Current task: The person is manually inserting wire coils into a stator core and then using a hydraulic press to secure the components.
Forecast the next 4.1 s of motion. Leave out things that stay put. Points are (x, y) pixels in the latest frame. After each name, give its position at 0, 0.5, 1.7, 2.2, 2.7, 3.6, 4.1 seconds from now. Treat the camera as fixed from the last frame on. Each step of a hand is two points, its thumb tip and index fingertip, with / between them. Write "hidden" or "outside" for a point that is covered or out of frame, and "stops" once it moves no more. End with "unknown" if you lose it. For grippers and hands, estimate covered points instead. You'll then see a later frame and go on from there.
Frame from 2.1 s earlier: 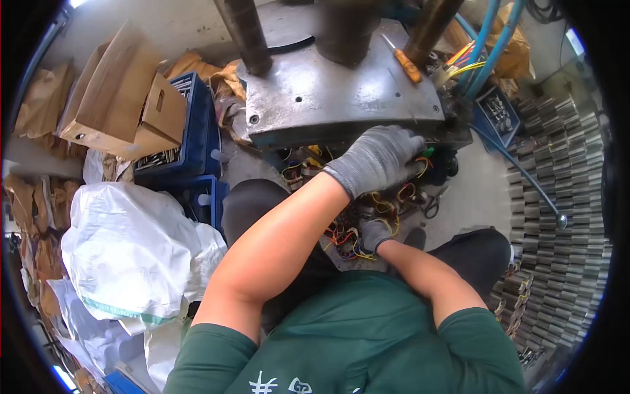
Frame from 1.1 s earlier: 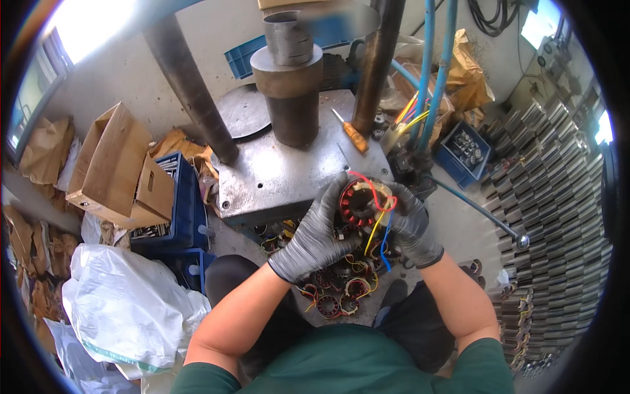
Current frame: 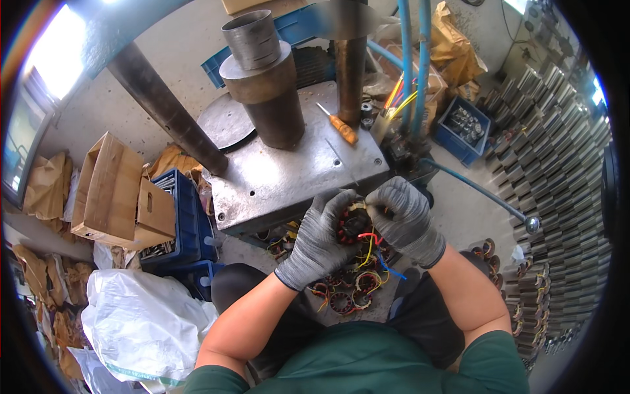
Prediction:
stator with red coils and coloured lead wires: (354, 225) (328, 205) (350, 218) (352, 219) (351, 229) (264, 187) (253, 186)
left hand: (362, 242)/(352, 191) (355, 233)/(307, 170) (359, 251)/(336, 181) (361, 260)/(335, 185) (357, 264)/(340, 185) (226, 190)/(277, 172) (215, 191)/(265, 169)
right hand: (373, 206)/(373, 198) (375, 220)/(369, 184) (396, 191)/(376, 184) (398, 181)/(377, 179) (394, 183)/(374, 180) (359, 185)/(352, 162) (368, 187)/(354, 179)

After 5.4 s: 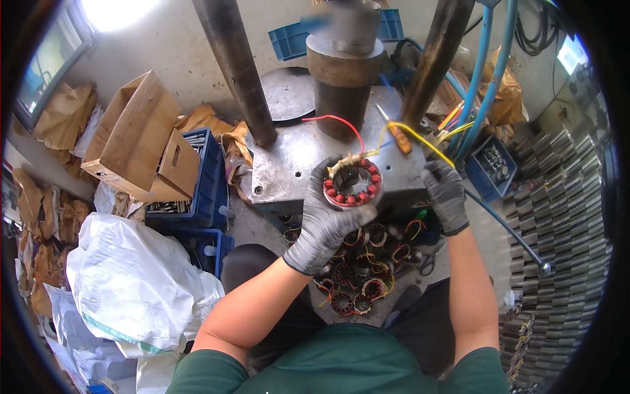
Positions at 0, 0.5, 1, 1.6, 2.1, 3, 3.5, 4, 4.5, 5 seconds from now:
stator with red coils and coloured lead wires: (352, 183) (362, 192) (370, 195) (358, 184) (352, 184) (389, 195) (390, 196) (389, 200) (383, 198) (365, 188)
thin metal rod: hidden (435, 239) (409, 255) (385, 245) (398, 226) hidden hidden hidden hidden (420, 241)
left hand: (376, 210)/(347, 160) (378, 218)/(343, 159) (383, 217)/(358, 159) (368, 202)/(349, 161) (361, 201)/(345, 163) (402, 235)/(361, 165) (398, 237)/(365, 167) (398, 239)/(369, 172) (403, 240)/(363, 162) (310, 176)/(383, 177)
right hand: (423, 173)/(425, 168) (426, 238)/(417, 230) (399, 254)/(393, 242) (373, 239)/(373, 223) (387, 219)/(385, 210) (423, 196)/(389, 180) (423, 206)/(410, 191) (423, 207)/(410, 190) (422, 216)/(411, 198) (409, 247)/(412, 231)

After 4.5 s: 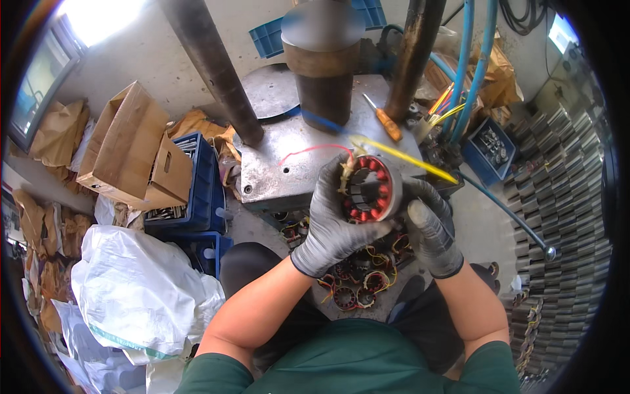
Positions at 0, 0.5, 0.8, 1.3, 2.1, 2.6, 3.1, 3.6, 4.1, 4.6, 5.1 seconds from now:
stator with red coils and coloured lead wires: (370, 188) (351, 180) (351, 181) (357, 185) (359, 188) (364, 191) (368, 192) (366, 195) (359, 193) (351, 185) (348, 181)
thin metal rod: hidden (411, 230) (404, 224) (405, 214) (413, 217) (421, 224) (415, 231) (410, 243) (422, 229) (439, 217) (445, 202)
left hand: (394, 231)/(347, 153) (293, 172)/(370, 166) (297, 170)/(367, 168) (303, 171)/(376, 177) (316, 173)/(374, 178) (325, 176)/(376, 175) (334, 177)/(378, 178) (345, 184)/(370, 178) (323, 172)/(371, 180) (312, 169)/(372, 176) (303, 167)/(366, 169)
right hand: (414, 204)/(401, 186) (401, 238)/(401, 220) (394, 236)/(384, 216) (401, 221)/(387, 206) (409, 213)/(390, 205) (412, 224)/(397, 214) (397, 228)/(391, 216) (389, 238)/(388, 225) (400, 230)/(399, 218) (422, 216)/(417, 209) (426, 196)/(422, 189)

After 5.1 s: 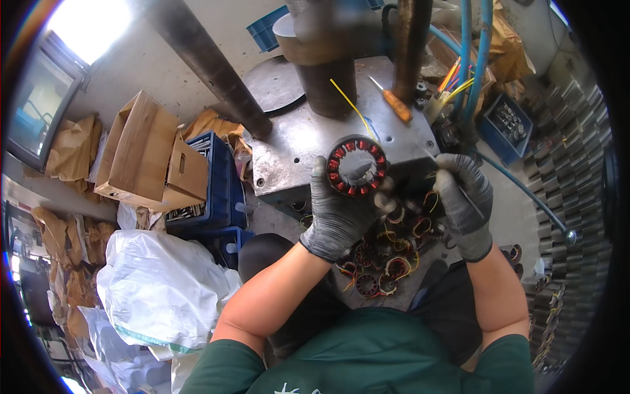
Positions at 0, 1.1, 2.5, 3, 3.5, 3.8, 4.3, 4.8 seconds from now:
stator with red coils and coloured lead wires: (356, 166) (359, 158) (407, 204) (410, 207) (409, 213) (412, 206) stops
thin metal rod: (456, 184) hidden (372, 130) stops
left hand: (310, 156)/(375, 153) (380, 179)/(343, 139) (399, 216)/(393, 189) (410, 222)/(404, 183) (394, 206)/(392, 187) (402, 208)/(397, 183) (394, 207)/(392, 188) (399, 205)/(396, 187)
right hand: (438, 178)/(433, 171) (415, 155)/(392, 130) (406, 228)/(393, 188) (403, 236)/(409, 178) (396, 251)/(401, 181) (401, 239)/(404, 176) (400, 242)/(392, 187) (400, 237)/(390, 188)

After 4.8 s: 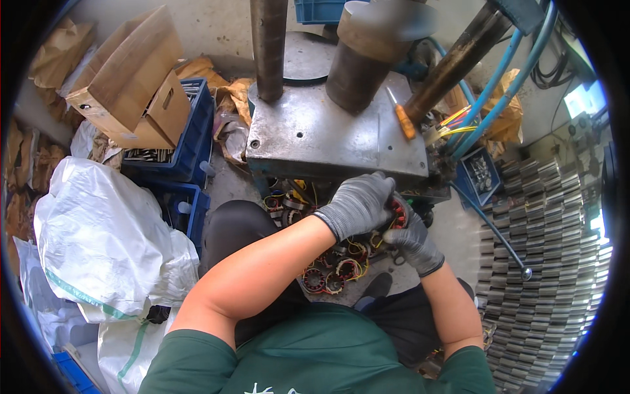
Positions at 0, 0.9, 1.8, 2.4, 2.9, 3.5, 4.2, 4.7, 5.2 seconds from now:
stator with red coils and coloured lead wires: (397, 213) (416, 195) (418, 202) (474, 56) outside outside outside outside outside
left hand: (384, 209)/(385, 192) (400, 226)/(400, 164) (390, 219)/(411, 175) (438, 84)/(413, 16) outside outside outside (235, 169)/(227, 149) (232, 269)/(219, 264)
right hand: (387, 237)/(380, 191) (421, 212)/(404, 179) (405, 214)/(390, 187) (420, 179)/(404, 157) (366, 197)/(350, 191) (348, 217)/(332, 202) (356, 230)/(346, 212) (414, 243)/(415, 218) (515, 251)/(516, 224)

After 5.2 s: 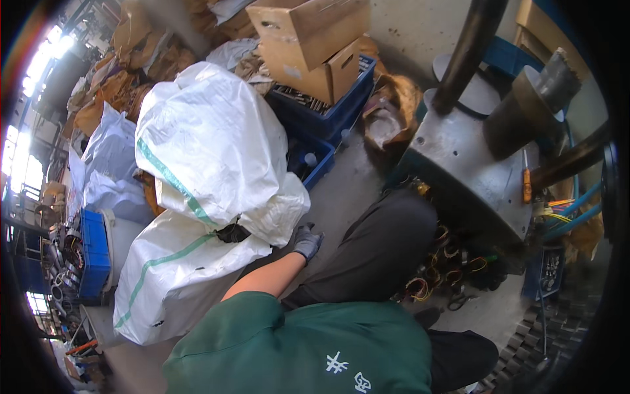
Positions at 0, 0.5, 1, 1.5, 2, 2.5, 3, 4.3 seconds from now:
shiny steel cylindrical sleeve: hidden hidden (333, 197) (406, 88) (517, 38) (523, 15) (561, 41) (551, 29)
blue press lever with chrome ball knob: (543, 320) (546, 321) (557, 304) (566, 285) (565, 281) (564, 276) (566, 277) (564, 299)
left hand: (321, 234)/(311, 223) (294, 251)/(283, 248) (331, 200)/(322, 199) (389, 74)/(405, 70) (520, 32)/(511, 29) (532, 13)/(508, 2) unknown
right hand: (549, 336)/(560, 316) (551, 347)/(559, 337) unknown

